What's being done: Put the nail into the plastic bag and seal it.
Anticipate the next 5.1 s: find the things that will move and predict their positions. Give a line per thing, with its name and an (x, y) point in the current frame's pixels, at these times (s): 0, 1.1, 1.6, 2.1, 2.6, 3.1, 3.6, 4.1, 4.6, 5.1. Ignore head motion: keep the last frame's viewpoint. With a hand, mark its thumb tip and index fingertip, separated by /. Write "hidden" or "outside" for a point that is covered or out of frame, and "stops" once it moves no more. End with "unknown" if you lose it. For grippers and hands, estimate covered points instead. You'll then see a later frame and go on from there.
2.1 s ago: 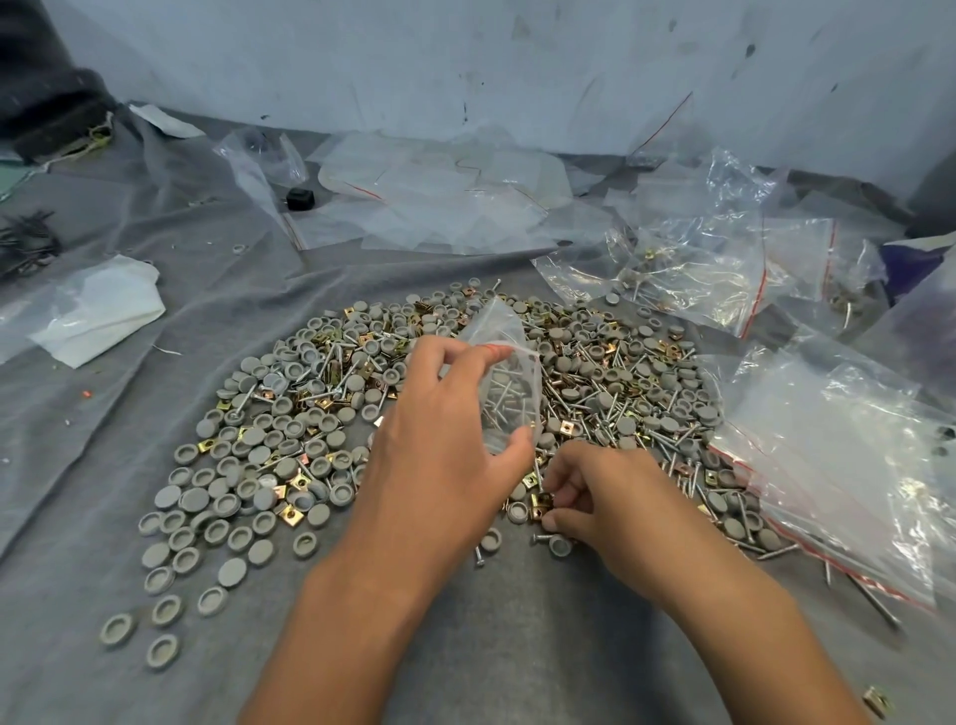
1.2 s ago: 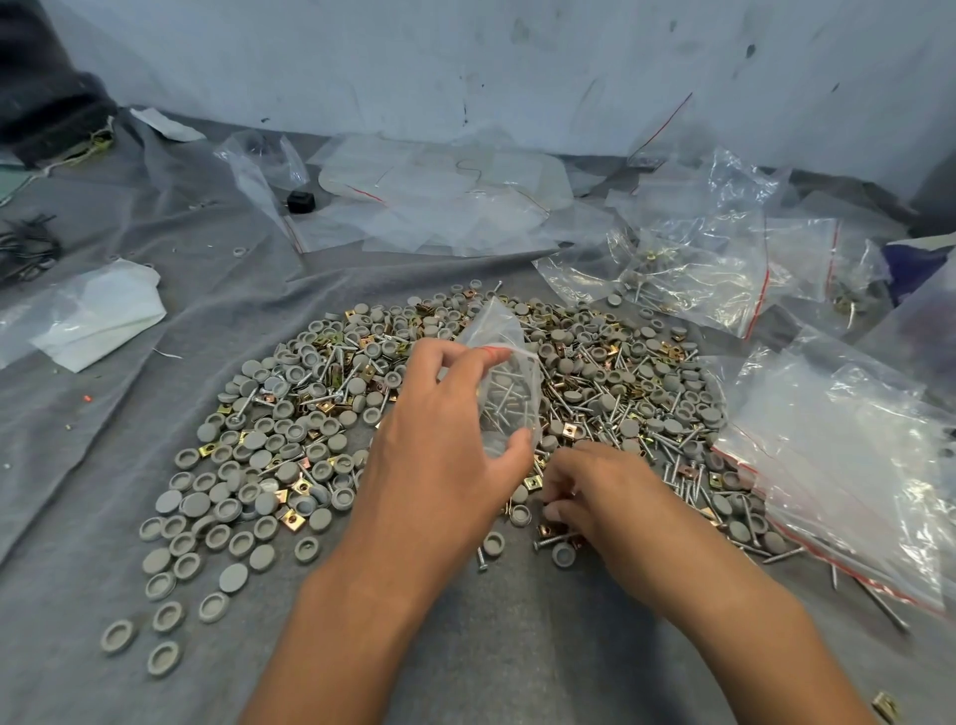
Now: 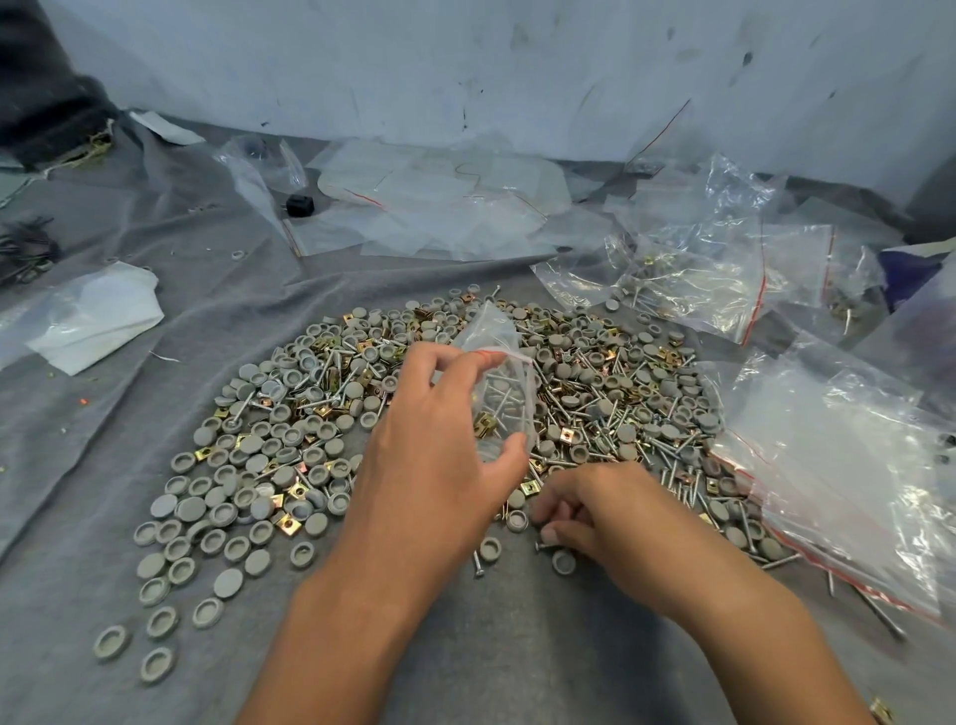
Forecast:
silver nail: (547, 546) (547, 546) (547, 546) (547, 546) (547, 546) (547, 546) (547, 546) (553, 529) (571, 490) (559, 428)
left hand: (534, 433)/(511, 349) (528, 431)/(502, 344) (536, 439)/(512, 355) (533, 436)/(509, 349) (536, 437)/(511, 347) (543, 451)/(535, 370) (531, 440)/(509, 355) (537, 441)/(513, 355) (530, 437)/(508, 352) (542, 445)/(518, 357)
right hand: (539, 529)/(534, 525) (520, 487)/(514, 469) (528, 404)/(527, 373) (563, 556)/(577, 518) (579, 541)/(567, 513) (516, 408)/(515, 388) (565, 535)/(540, 508) (534, 527)/(559, 518) (568, 492)/(578, 491) (576, 431)/(587, 427)

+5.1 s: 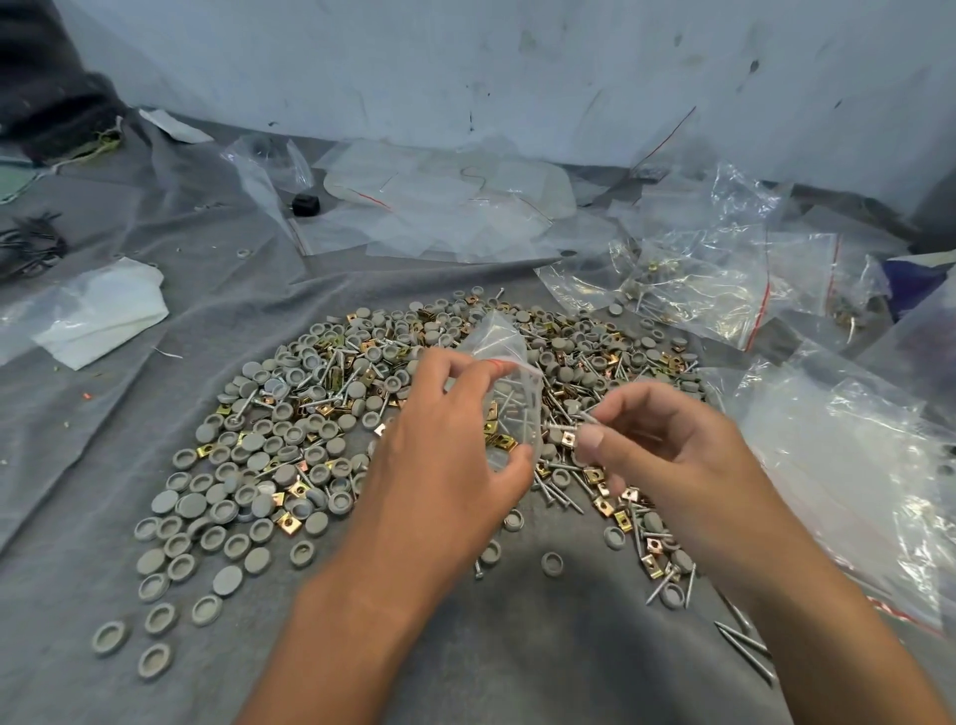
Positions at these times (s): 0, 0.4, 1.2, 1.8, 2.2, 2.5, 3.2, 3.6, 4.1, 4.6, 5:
clear zip bag with red seal: (506, 395) (510, 396) (509, 390) (501, 390) (499, 392) (499, 383) (484, 388) (480, 383) (492, 384) (527, 398) (563, 402)
silver nail: hidden hidden (564, 498) (554, 504) (584, 422) hidden hidden hidden hidden hidden hidden
silver nail: hidden hidden hidden hidden hidden hidden hidden (531, 476) (571, 388) hidden hidden
left hand: (544, 448)/(521, 360) (547, 438)/(524, 361) (538, 439)/(519, 355) (534, 440)/(512, 351) (536, 442)/(511, 353) (541, 439)/(523, 357) (520, 429)/(488, 340) (518, 427)/(489, 338) (529, 440)/(505, 351) (591, 486)/(556, 364) (537, 371)/(476, 322)
right hand: (578, 434)/(589, 431) (524, 436)/(550, 387) (564, 627)/(538, 579) (559, 495)/(555, 472) (570, 432)/(556, 430) (508, 426)/(506, 388) (539, 458)/(538, 451) (533, 466)/(540, 444) (562, 399)/(552, 389) (562, 383)/(552, 349) (664, 349)/(660, 330)

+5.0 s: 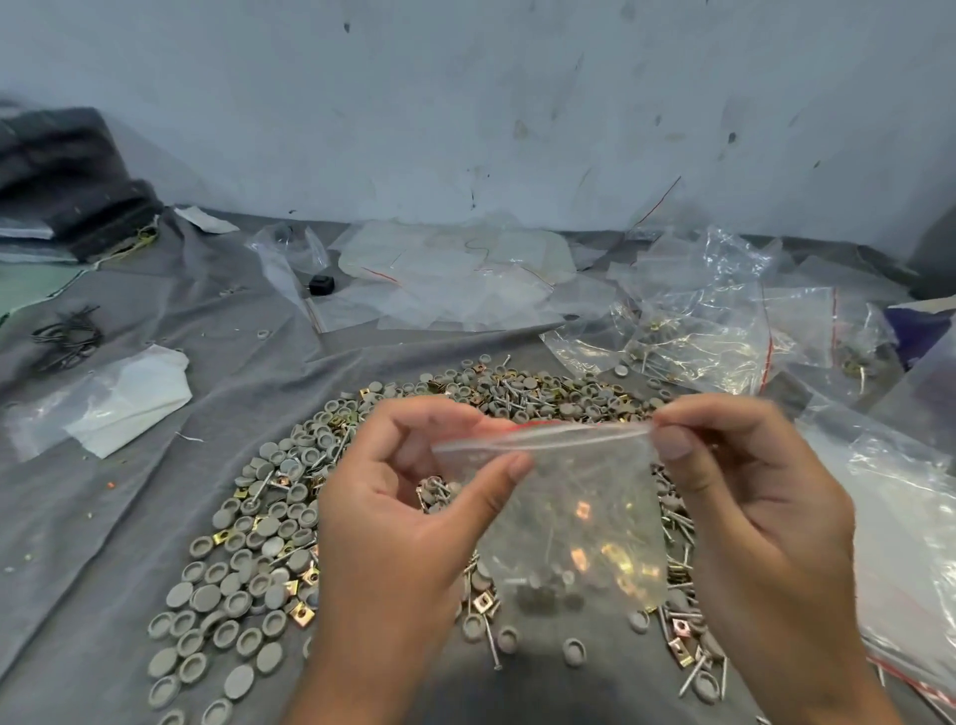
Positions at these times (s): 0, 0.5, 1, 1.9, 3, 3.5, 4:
clear zip bag with red seal: (565, 516) (535, 507) (535, 523) (544, 528) (741, 352) stops
clear zip bag with red seal: hidden hidden hidden (898, 517) (898, 517) (609, 429) (554, 418)
left hand: (542, 465)/(482, 420) (526, 458)/(471, 402) (563, 481)/(490, 419) (504, 446)/(485, 414) (444, 414)/(460, 386) (628, 498)/(609, 481) (507, 438)/(506, 427)
right hand: (664, 438)/(658, 419) (623, 459)/(644, 406) (570, 476)/(602, 402) (573, 470)/(634, 421) (825, 556)/(824, 536) (592, 388)/(597, 373) (482, 457)/(518, 450)

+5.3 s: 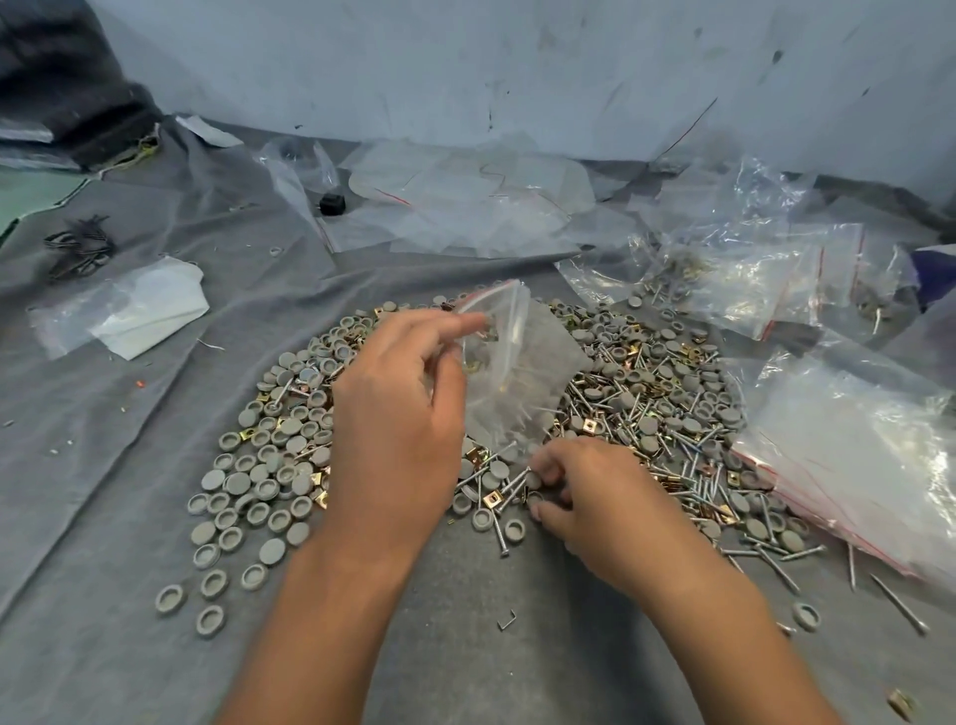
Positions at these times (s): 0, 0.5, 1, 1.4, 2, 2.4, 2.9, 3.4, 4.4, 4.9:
clear zip bag with red seal: (515, 366) (483, 328) (485, 348) (491, 354) (519, 372) (487, 346) (512, 371) (483, 354) stops
left hand: (449, 345)/(476, 311) (474, 372)/(453, 298) (469, 388)/(469, 302) (465, 400)/(484, 307) (495, 420)/(514, 320) (472, 393)/(470, 296) (495, 420)/(506, 319) (475, 401)/(473, 296) (470, 410)/(470, 308) (471, 402)/(467, 302)
right hand: (526, 498)/(526, 474) (517, 502)/(532, 478) (527, 510)/(538, 491) (545, 432)/(551, 414) (572, 387)/(571, 382) (542, 537)/(554, 523) (518, 503)/(521, 486) (552, 392)/(556, 385) (532, 402)/(528, 390) (531, 422)/(542, 420)

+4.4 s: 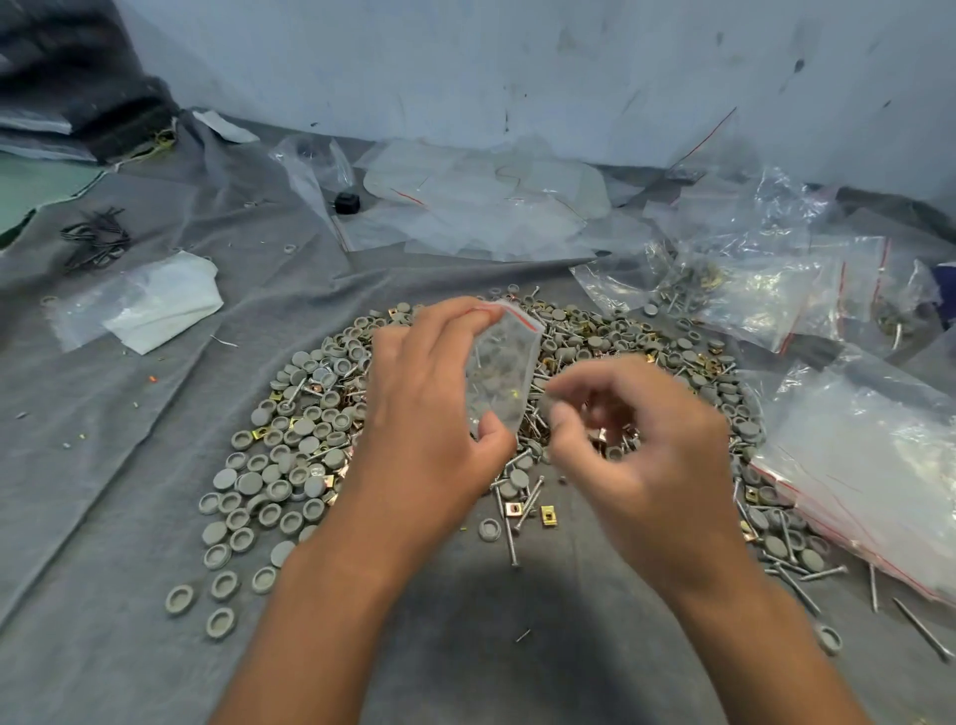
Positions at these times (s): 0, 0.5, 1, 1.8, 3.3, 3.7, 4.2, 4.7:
silver nail: hidden hidden (543, 507) (602, 368) hidden hidden hidden hidden
right hand: (555, 412)/(552, 399) (550, 430)/(561, 429) (548, 502)/(555, 512) (596, 373)/(584, 360) (536, 490)/(548, 504) (525, 480)/(541, 494) (531, 475)/(548, 473) (528, 478)/(532, 474)

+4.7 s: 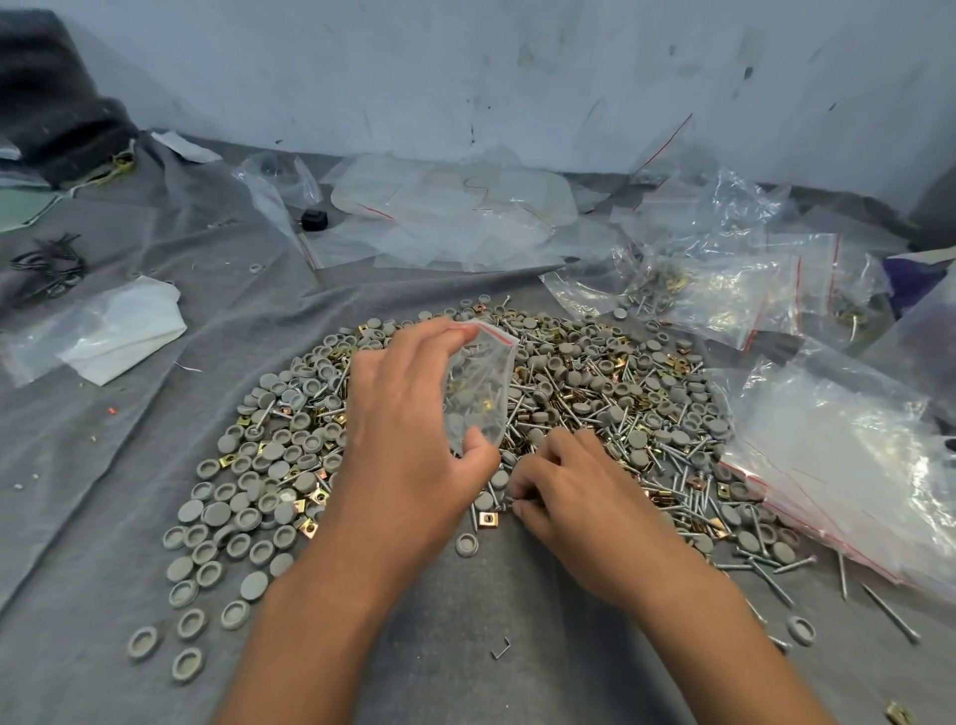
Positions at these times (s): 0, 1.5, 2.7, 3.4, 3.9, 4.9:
clear zip bag with red seal: (480, 386) (467, 381) (488, 393) (488, 393) (488, 394) (508, 404)
left hand: (473, 434)/(470, 333) (469, 433)/(461, 329) (487, 442)/(482, 340) (489, 438)/(481, 340) (488, 440)/(481, 338) (514, 447)/(512, 344)
right hand: (503, 490)/(508, 486) (551, 469)/(554, 447) (560, 389)/(554, 405) (519, 522)/(522, 492) (480, 519)/(487, 514) (523, 400)/(536, 376)

